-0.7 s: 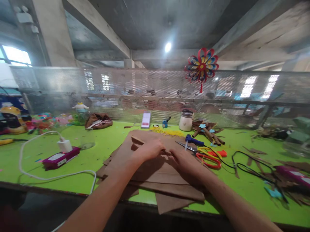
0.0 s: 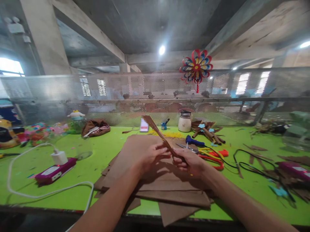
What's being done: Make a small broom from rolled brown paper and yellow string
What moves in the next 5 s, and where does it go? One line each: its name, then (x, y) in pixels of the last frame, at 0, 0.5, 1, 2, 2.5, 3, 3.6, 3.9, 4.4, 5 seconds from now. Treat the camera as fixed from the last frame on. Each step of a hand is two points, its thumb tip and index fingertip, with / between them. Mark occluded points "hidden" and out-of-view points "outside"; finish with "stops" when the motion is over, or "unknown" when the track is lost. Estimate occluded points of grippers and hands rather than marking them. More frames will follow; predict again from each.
brown paper broom with yellow string: (164, 140) (164, 140) (161, 143) (162, 140) (163, 142) (162, 144) (158, 142) (156, 141) (156, 139) (160, 141)
blue hot glue gun: (193, 141) (193, 141) (193, 141) (193, 141) (193, 141) (193, 141) (191, 140) (191, 140) (192, 131) (182, 140)
left hand: (168, 150)/(172, 147) (167, 147)/(170, 145) (163, 144)/(166, 144) (166, 147)/(167, 148) (167, 149)/(168, 149) (164, 146)/(165, 146) (160, 144)/(160, 143) (158, 143)/(159, 142) (158, 144)/(159, 142) (162, 148)/(164, 146)
right hand: (174, 149)/(171, 155) (172, 153)/(169, 164) (171, 155)/(170, 162) (164, 159)/(165, 167) (165, 158)/(166, 167) (173, 149)/(173, 157) (193, 144)/(194, 143) (193, 144)/(193, 143) (192, 137)/(190, 134) (186, 145)/(183, 151)

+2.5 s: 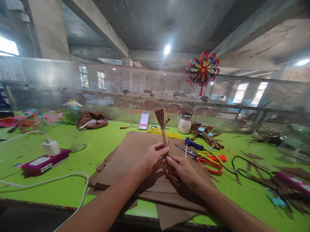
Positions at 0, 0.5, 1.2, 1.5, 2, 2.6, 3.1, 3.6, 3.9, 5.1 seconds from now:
brown paper broom with yellow string: (166, 142) (163, 144) (160, 141) (158, 140) (157, 138) (161, 140) stops
blue hot glue gun: (192, 144) (192, 144) (191, 143) (190, 142) (194, 133) (185, 141) (187, 140) (185, 143) stops
left hand: (170, 149)/(170, 149) (167, 146)/(166, 145) (162, 143)/(162, 142) (160, 142)/(161, 141) (160, 142)/(161, 141) (164, 147)/(165, 145) (163, 148)/(164, 146) (164, 148)/(165, 146) stops
right hand: (167, 158)/(166, 168) (175, 150)/(174, 158) (193, 147)/(193, 146) (192, 146)/(192, 146) (194, 139)/(192, 136) (189, 147)/(185, 153) (190, 147)/(188, 154) (189, 149)/(189, 158) (189, 152)/(190, 160) (190, 151)/(190, 160)

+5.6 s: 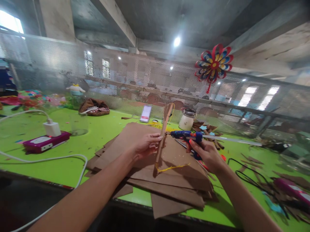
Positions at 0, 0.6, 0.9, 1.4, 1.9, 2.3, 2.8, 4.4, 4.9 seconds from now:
blue hot glue gun: (188, 136) (185, 141) (185, 140) (186, 141) (186, 140) (186, 141) (185, 142) (191, 135) (189, 141)
right hand: (191, 143)/(189, 151) (189, 148)/(189, 156) (189, 147)/(189, 156) (190, 148)/(190, 157) (190, 147)/(189, 155) (190, 148)/(190, 156) (190, 150)/(190, 158) (194, 143)/(193, 150) (188, 146)/(185, 140)

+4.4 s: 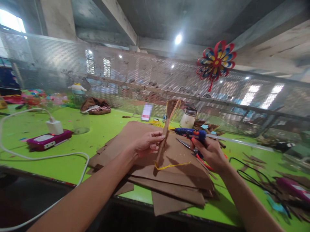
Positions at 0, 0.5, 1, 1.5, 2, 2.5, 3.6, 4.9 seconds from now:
brown paper broom with yellow string: (165, 132) (163, 128) (158, 126) (156, 123) (156, 125) (157, 127) (158, 131) (159, 131)
blue hot glue gun: (192, 133) (190, 140) (185, 141) (189, 145) stops
left hand: (165, 138)/(167, 137) (164, 138)/(165, 135) (162, 133)/(161, 131) (162, 133)/(160, 132) (160, 130)/(162, 131) (161, 132)/(162, 133) (162, 136)/(162, 136) (164, 138)/(163, 138)
right hand: (195, 142)/(194, 148) (189, 144)/(186, 139) (190, 143)/(185, 139) (161, 142)/(158, 139) (163, 143)/(161, 144) (162, 147)/(161, 145) (161, 149)/(161, 148) (162, 147)/(162, 151)

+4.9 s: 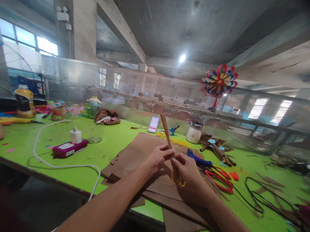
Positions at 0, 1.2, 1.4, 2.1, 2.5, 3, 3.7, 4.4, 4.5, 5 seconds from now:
brown paper broom with yellow string: (169, 143) (169, 142) (169, 142) (171, 140) (172, 142) (172, 139) (182, 143) (179, 140) stops
left hand: (175, 151)/(174, 151) (174, 149)/(174, 150) (174, 148)/(173, 148) (175, 149)/(175, 149) (174, 147)/(175, 145) (174, 148)/(176, 147) (171, 146)/(169, 147) (170, 143)/(165, 150) (170, 142)/(164, 150) (166, 140)/(164, 151)
right hand: (172, 159)/(172, 163) (174, 157)/(174, 162) (173, 158)/(174, 162) (173, 157)/(175, 161) (182, 150)/(173, 155) (175, 156)/(171, 159) (180, 151)/(177, 156) (179, 152)/(177, 159) stops

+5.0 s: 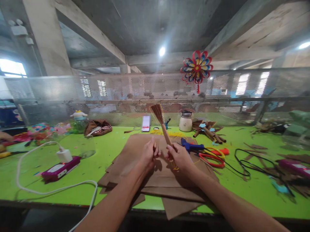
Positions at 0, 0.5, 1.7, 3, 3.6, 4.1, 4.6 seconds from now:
brown paper broom with yellow string: (166, 134) (160, 136) (155, 137) (153, 136) (147, 139) (146, 141) (149, 135)
left hand: (154, 137)/(155, 148) (167, 144)/(168, 146) (161, 141)/(164, 141) (157, 139)/(157, 137) (148, 137)/(150, 134) (147, 138)/(150, 137) (151, 136)/(153, 134)
right hand: (168, 146)/(168, 152) (168, 149)/(168, 152) (168, 150)/(167, 154) (163, 154)/(165, 160) (159, 169)/(159, 172) (161, 200)/(170, 207) unknown

